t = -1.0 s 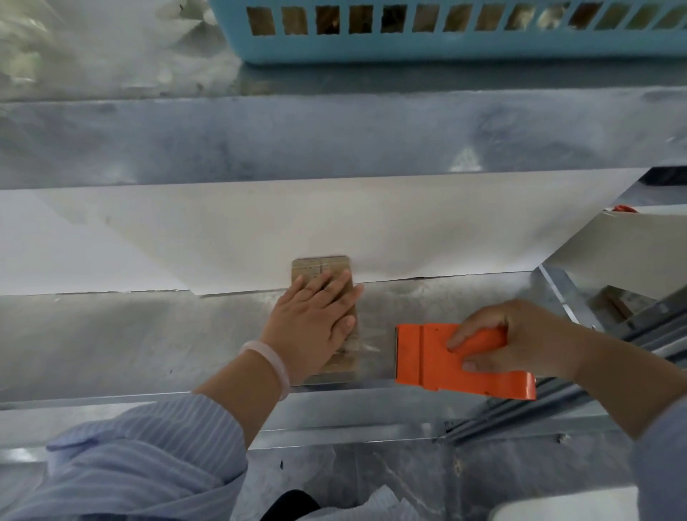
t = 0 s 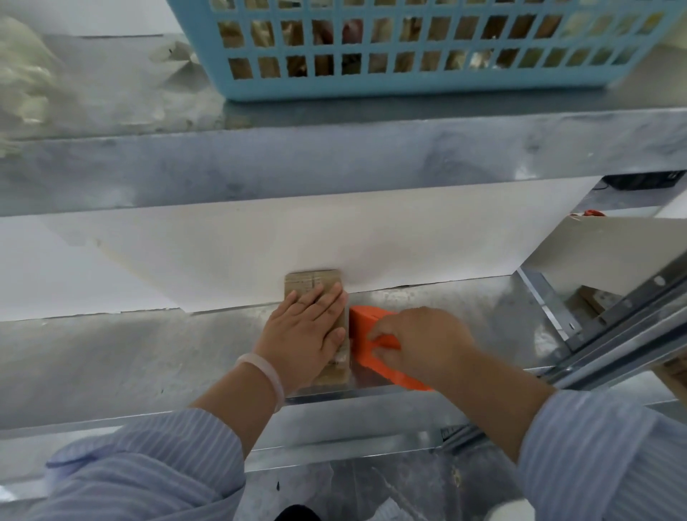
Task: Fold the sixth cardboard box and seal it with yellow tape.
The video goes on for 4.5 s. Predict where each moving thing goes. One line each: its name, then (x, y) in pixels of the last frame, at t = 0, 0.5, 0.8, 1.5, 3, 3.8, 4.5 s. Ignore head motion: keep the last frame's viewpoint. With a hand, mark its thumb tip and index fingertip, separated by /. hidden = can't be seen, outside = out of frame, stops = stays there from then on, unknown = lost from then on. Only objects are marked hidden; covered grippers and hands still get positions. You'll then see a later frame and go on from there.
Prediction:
small brown cardboard box: (318, 331) (316, 328) (316, 329) (317, 325) (315, 321) (312, 343) (309, 348)
orange tape dispenser with yellow tape: (389, 349) (451, 313) (434, 337) stops
left hand: (341, 325)/(347, 284) (342, 325)/(345, 286) (342, 327)/(343, 286) (321, 322)/(301, 285) (322, 353)/(312, 343) (321, 366)/(331, 348) (271, 329)/(269, 297)
right hand: (370, 346)/(363, 334) (479, 355)/(437, 334) (451, 390)/(419, 360) (335, 335)/(342, 309) (338, 350)/(332, 333) (353, 336)/(354, 315) (337, 323)/(349, 290)

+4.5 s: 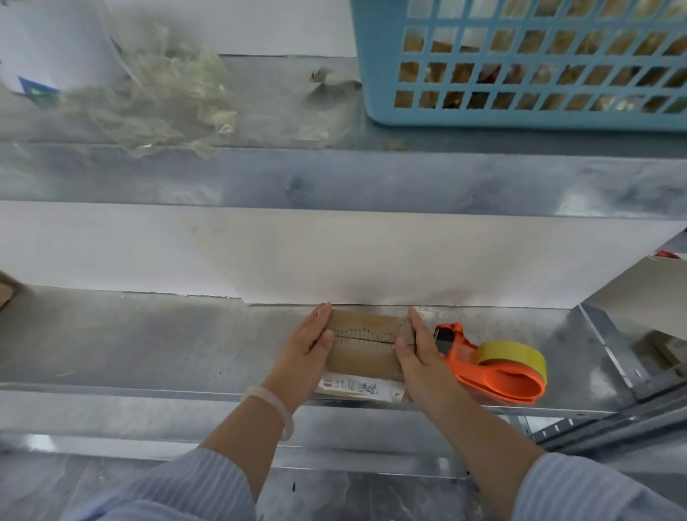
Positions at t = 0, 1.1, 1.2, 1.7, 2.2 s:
small brown cardboard box: (365, 354) outside outside outside outside
left hand: (331, 330)/(331, 300) outside outside outside outside
right hand: (396, 334)/(409, 303) (11, 363)/(55, 303) outside outside outside

